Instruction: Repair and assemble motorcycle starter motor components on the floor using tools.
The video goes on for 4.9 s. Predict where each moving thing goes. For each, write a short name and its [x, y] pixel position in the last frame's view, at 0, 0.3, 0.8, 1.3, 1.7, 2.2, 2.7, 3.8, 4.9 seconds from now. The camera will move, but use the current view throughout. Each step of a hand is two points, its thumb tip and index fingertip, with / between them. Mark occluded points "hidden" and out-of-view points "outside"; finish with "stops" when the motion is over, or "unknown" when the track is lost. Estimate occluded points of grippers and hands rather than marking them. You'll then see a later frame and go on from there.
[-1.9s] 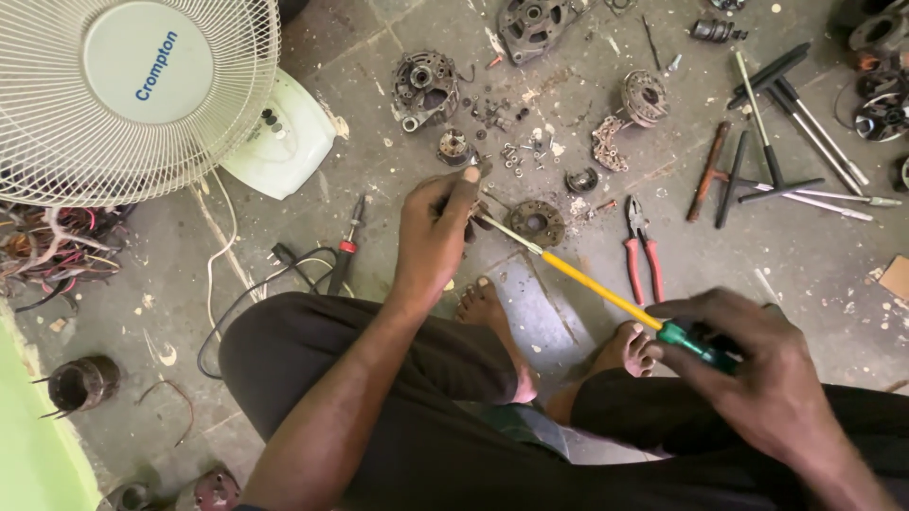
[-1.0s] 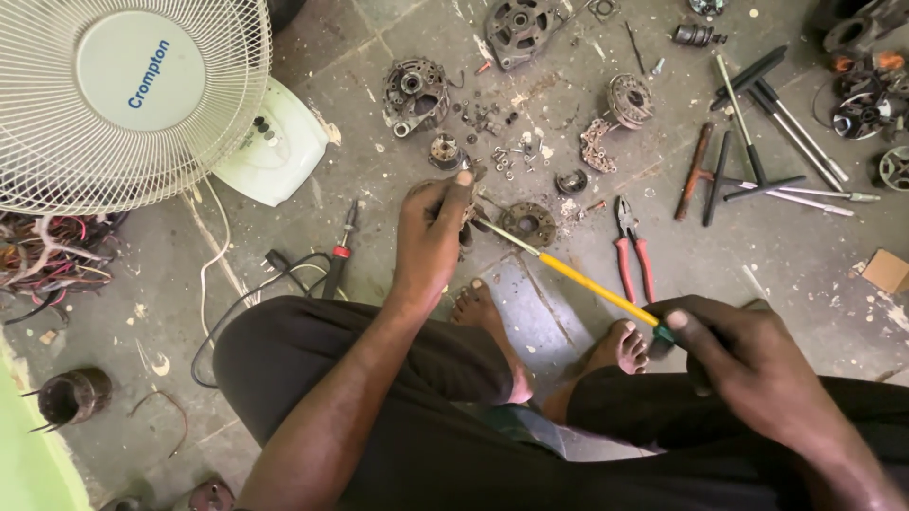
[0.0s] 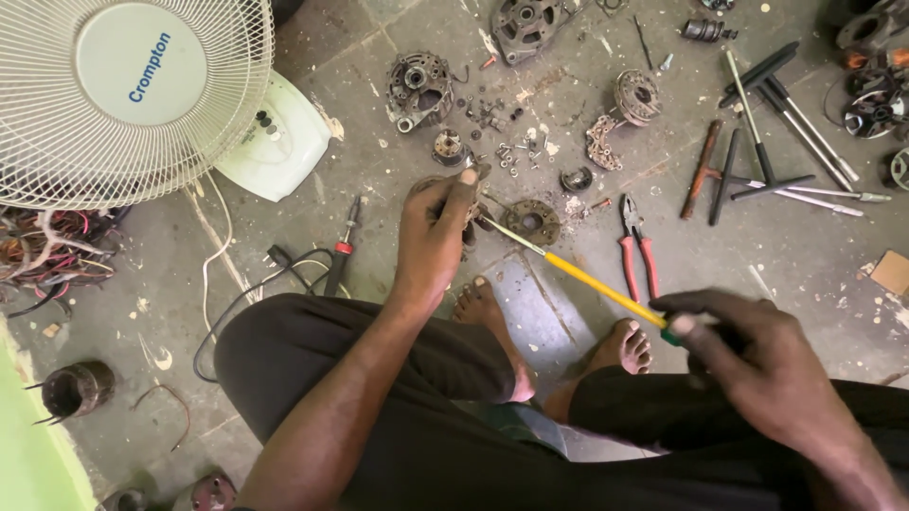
yellow and green screwdriver: [616, 297] [616, 293] [658, 284] [752, 199] [773, 213] [766, 217] [768, 232] [767, 253] [722, 198]
curved metal rectifier plate with studs: [473, 213] [473, 213] [488, 219] [602, 285] [586, 285] [587, 291] [585, 292] [578, 286] [600, 285]
left hand: [469, 176]/[470, 215] [469, 176]/[475, 210] [485, 182]/[505, 192] [582, 253]/[602, 256] [565, 258]/[590, 253] [571, 261]/[597, 258] [571, 263]/[597, 261] [564, 256]/[586, 255] [605, 269]/[602, 267]
right hand: [683, 334]/[663, 318] [670, 346]/[666, 320] [719, 312]/[726, 289] [906, 124]/[874, 122] [883, 165]/outside [888, 174]/outside [884, 194]/[907, 157] [853, 249]/[859, 232] [749, 223]/[753, 216]

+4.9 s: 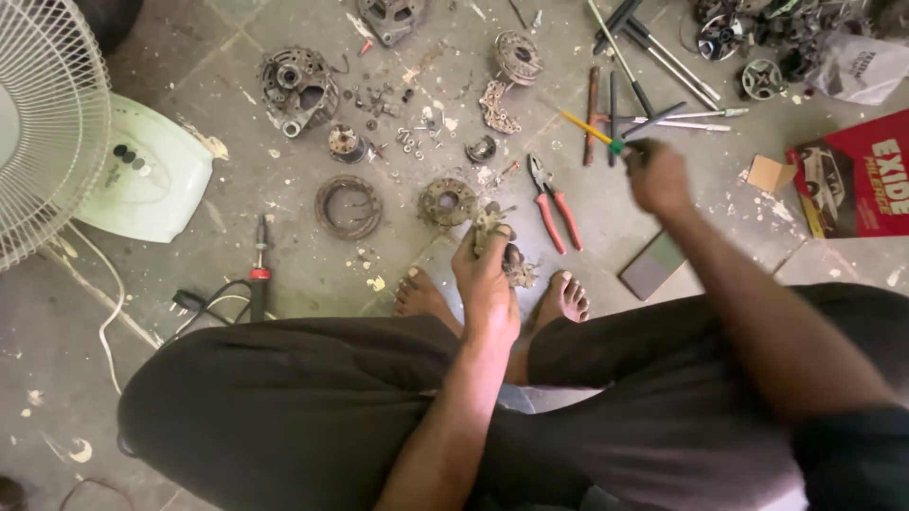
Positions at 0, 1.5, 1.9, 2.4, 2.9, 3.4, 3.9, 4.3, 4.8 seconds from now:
yellow and green screwdriver: [598, 135] [558, 152] stops
curved metal rectifier plate with studs: [503, 247] [514, 240] [512, 241] [518, 244] [519, 245] [523, 244] [506, 243] [504, 245] [499, 247]
small screw: hidden hidden hidden hidden hidden hidden [527, 229] [536, 234] [548, 237]
left hand: [503, 230]/[500, 228] [489, 220]/[511, 197] [485, 220]/[511, 196] [493, 220]/[512, 199] [494, 220]/[514, 197] [499, 222]/[517, 203] [478, 222]/[494, 204] [476, 223]/[499, 200] [464, 227]/[484, 209]
right hand: [625, 153]/[627, 145] [530, 235]/[528, 215] [532, 232]/[538, 221] [537, 237]/[533, 219] [533, 240]/[532, 222] [538, 243]/[534, 227] [546, 237]/[543, 218] [550, 234]/[541, 221] [554, 243]/[541, 236]

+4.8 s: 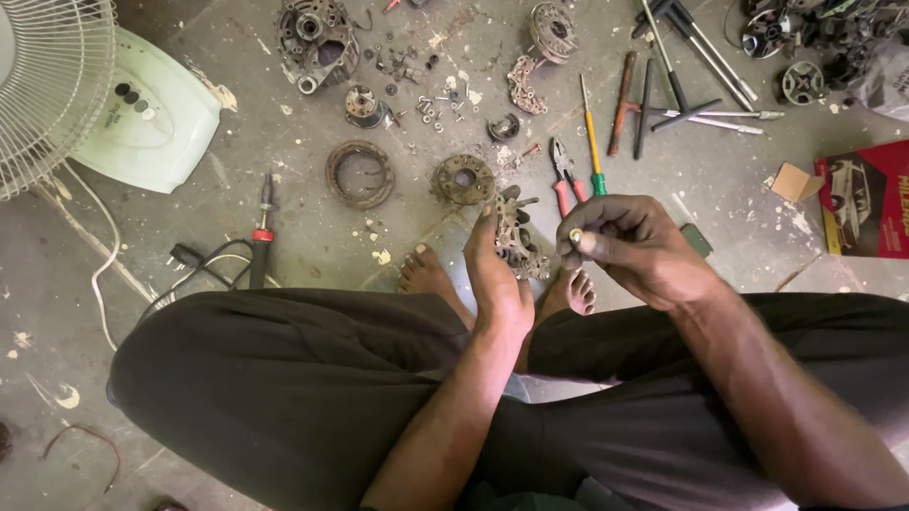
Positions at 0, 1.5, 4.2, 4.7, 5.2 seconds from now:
curved metal rectifier plate with studs: [517, 238] [444, 216] [544, 238] [543, 236] [494, 235]
left hand: [484, 214]/[505, 197] [409, 196]/[426, 185] [519, 218]/[531, 189] [516, 217]/[531, 188] [463, 224]/[478, 206]
right hand: [582, 242]/[567, 234] [558, 178]/[567, 167] unknown

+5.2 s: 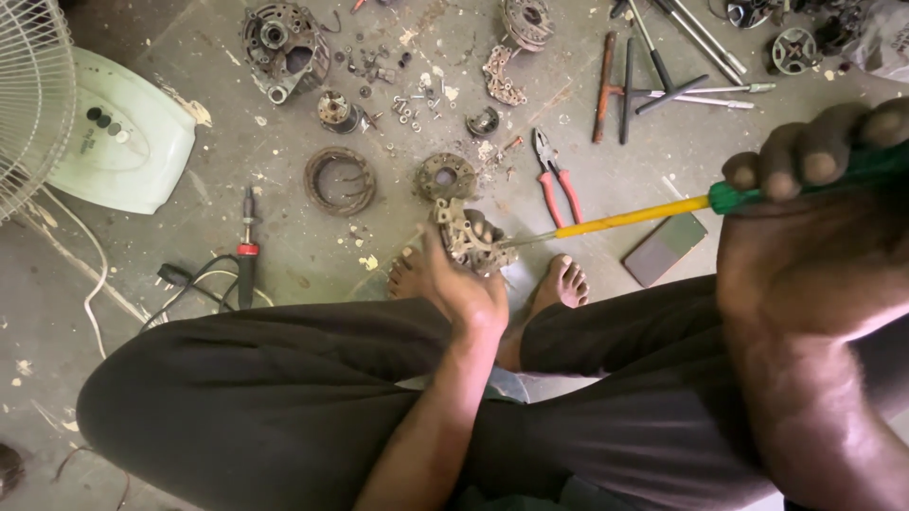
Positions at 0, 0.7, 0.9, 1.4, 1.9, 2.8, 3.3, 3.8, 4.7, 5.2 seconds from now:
yellow and green screwdriver: hidden [618, 226] [580, 223] [573, 252] [576, 258] [579, 255] [581, 254] [587, 250] [610, 282] [616, 280]
curved metal rectifier plate with studs: [466, 238] [403, 236] [341, 240] [351, 224] [372, 213] [367, 212] [369, 212] [364, 208] [371, 223] [384, 220]
left hand: [432, 229]/[448, 209] [362, 234]/[388, 211] [282, 249]/[294, 211] [295, 215]/[325, 175] [319, 209]/[345, 189] [320, 209]/[341, 173] [325, 208]/[339, 169] [322, 213]/[355, 165] [320, 231]/[372, 180] [345, 229]/[384, 175]

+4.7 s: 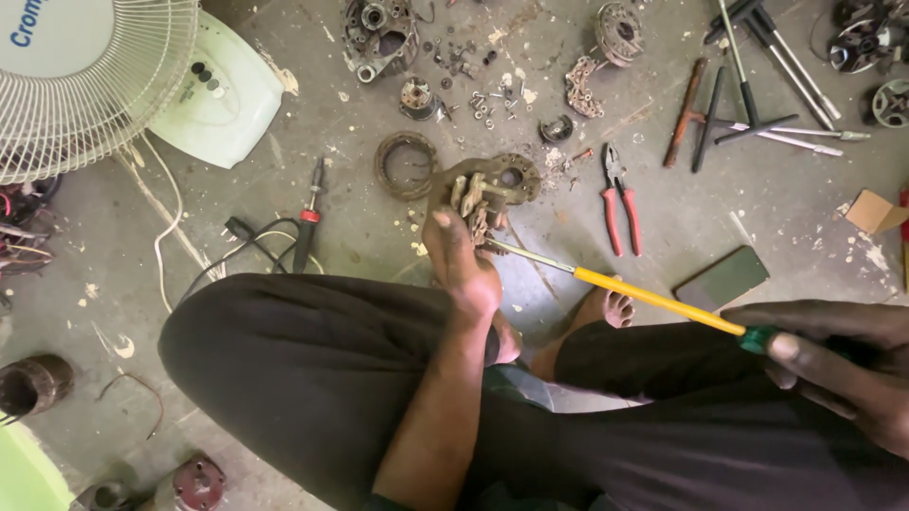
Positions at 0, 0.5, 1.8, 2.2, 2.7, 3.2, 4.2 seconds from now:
yellow and green screwdriver: [687, 311] [694, 309] [677, 313] [666, 309] [657, 228] [618, 240] [636, 230]
curved metal rectifier plate with studs: [476, 212] [490, 210] [502, 208] [500, 210] [499, 203] [464, 190] [477, 191]
left hand: [432, 211]/[481, 171] [458, 213]/[495, 168] [467, 199]/[507, 169] [472, 197]/[510, 180] [466, 180]/[495, 166] [435, 180]/[446, 161] [448, 175]/[463, 154]
right hand: [782, 343]/[748, 323] [785, 337]/[748, 322] [751, 366]/[717, 319] [746, 364]/[710, 321] [711, 253]/[713, 231] [679, 269]/[668, 257] [692, 249]/[688, 213]

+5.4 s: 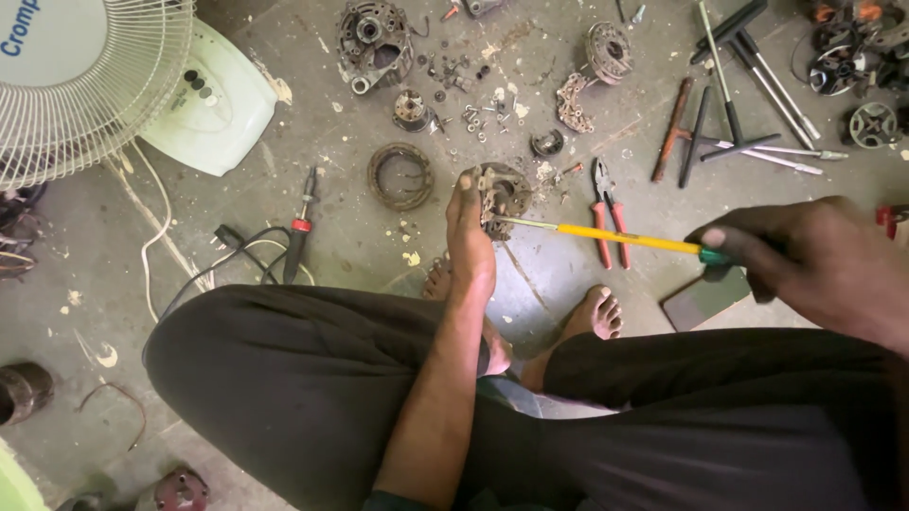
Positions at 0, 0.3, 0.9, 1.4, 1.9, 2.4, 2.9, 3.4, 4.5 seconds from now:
yellow and green screwdriver: [656, 243] [659, 245] [669, 241] [674, 240] [674, 242] [694, 239] [614, 215] [593, 221] [604, 212]
curved metal rectifier plate with studs: [494, 202] [498, 201] [504, 203] [505, 204] [509, 204] [508, 204] [572, 234] [580, 240] [581, 242]
left hand: [463, 182]/[474, 169] [466, 182]/[469, 173] [475, 183]/[487, 168] [477, 183]/[482, 173] [479, 184]/[485, 173] [477, 185]/[492, 173] [535, 196]/[588, 193] [549, 207]/[597, 203] [556, 211]/[593, 203]
right hand: [714, 262]/[709, 245] [706, 268]/[698, 248] [727, 260]/[718, 235] [737, 255]/[727, 255] [730, 254]/[722, 242] [747, 262]/[744, 244] [610, 247]/[616, 228] [603, 253]/[603, 235] [605, 255]/[608, 237]

